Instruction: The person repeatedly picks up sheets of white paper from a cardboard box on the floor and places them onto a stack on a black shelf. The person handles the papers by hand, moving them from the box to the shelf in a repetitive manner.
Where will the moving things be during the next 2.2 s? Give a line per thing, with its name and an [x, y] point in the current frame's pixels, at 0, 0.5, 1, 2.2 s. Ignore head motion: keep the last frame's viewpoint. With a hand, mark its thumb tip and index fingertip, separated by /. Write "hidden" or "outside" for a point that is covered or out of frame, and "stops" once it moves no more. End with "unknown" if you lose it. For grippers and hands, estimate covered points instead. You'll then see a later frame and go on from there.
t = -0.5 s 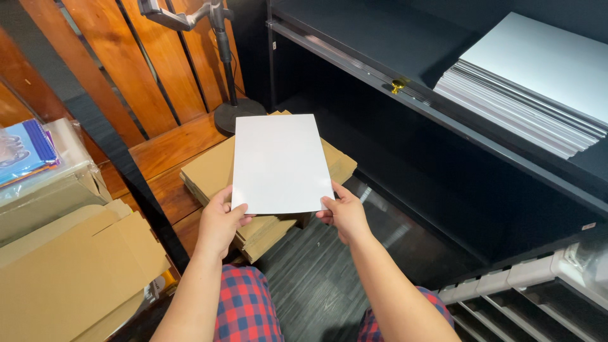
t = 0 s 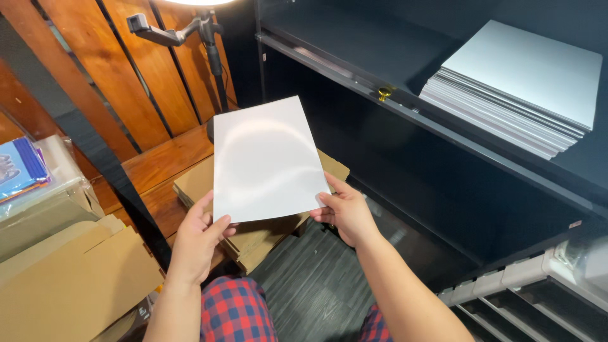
glossy white paper sheet: [267, 160] [293, 106] [407, 56] [539, 58]
left hand: [227, 219]/[211, 194] [243, 173]/[224, 138] [348, 103]/[325, 69] [462, 62]/[451, 44]
right hand: [319, 194]/[323, 173] [357, 152]/[360, 124] [476, 117]/[480, 85] [590, 106]/[601, 92]

